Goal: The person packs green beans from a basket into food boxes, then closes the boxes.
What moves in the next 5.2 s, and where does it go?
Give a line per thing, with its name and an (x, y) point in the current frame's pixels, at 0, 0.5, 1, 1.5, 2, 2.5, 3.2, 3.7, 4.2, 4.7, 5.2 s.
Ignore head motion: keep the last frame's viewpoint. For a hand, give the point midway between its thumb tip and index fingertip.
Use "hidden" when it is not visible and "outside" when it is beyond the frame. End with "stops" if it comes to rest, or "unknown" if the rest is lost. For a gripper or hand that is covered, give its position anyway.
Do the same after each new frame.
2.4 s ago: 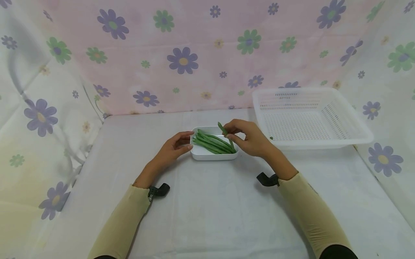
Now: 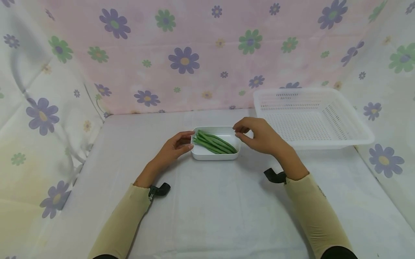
green bean: (272, 139) (272, 139) (272, 139) (272, 139) (272, 139) (274, 138) (275, 138) (280, 132) (280, 125) (281, 113) (267, 117)
right hand: (231, 133) (258, 118) (270, 120) (269, 132) (269, 135) (269, 136) (270, 136) (272, 130) (274, 119) (279, 106) (265, 108)

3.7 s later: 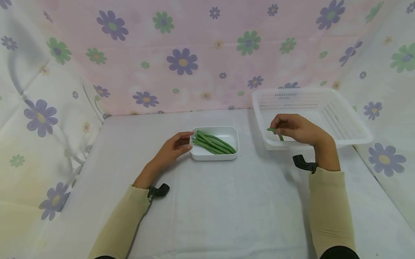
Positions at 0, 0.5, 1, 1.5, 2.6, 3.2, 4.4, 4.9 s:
green bean: (278, 133) (278, 126) (279, 114) (265, 118) (233, 137) (226, 135) (217, 140) (217, 140)
left hand: (188, 140) (188, 140) (188, 141) (188, 140) (188, 141) (188, 141) (188, 140) (178, 129)
right hand: (270, 131) (272, 120) (277, 107) (263, 109) (225, 131) (219, 137) (218, 138) (232, 120)

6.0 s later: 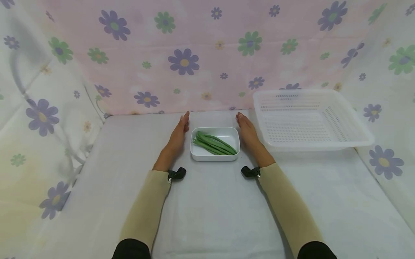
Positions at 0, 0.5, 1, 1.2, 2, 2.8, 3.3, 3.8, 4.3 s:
translucent plastic lid: (213, 119) (213, 119) (213, 119) (212, 118) (212, 111) (214, 114) (212, 116) (213, 134) (213, 140)
left hand: (182, 115) (185, 115) (185, 114) (184, 112) (184, 112) (184, 115) (181, 119) (181, 131) (183, 135)
right hand: (235, 115) (232, 115) (233, 115) (233, 113) (234, 108) (235, 110) (235, 113) (235, 126) (233, 133)

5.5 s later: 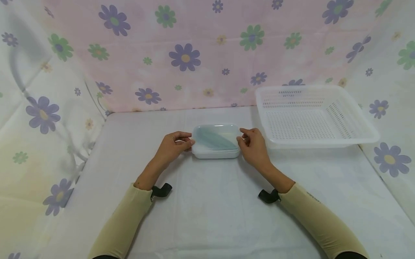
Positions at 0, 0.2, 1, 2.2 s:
left hand: (189, 139) (189, 139) (191, 135) (208, 129)
right hand: (235, 134) (234, 133) (229, 132) (214, 129)

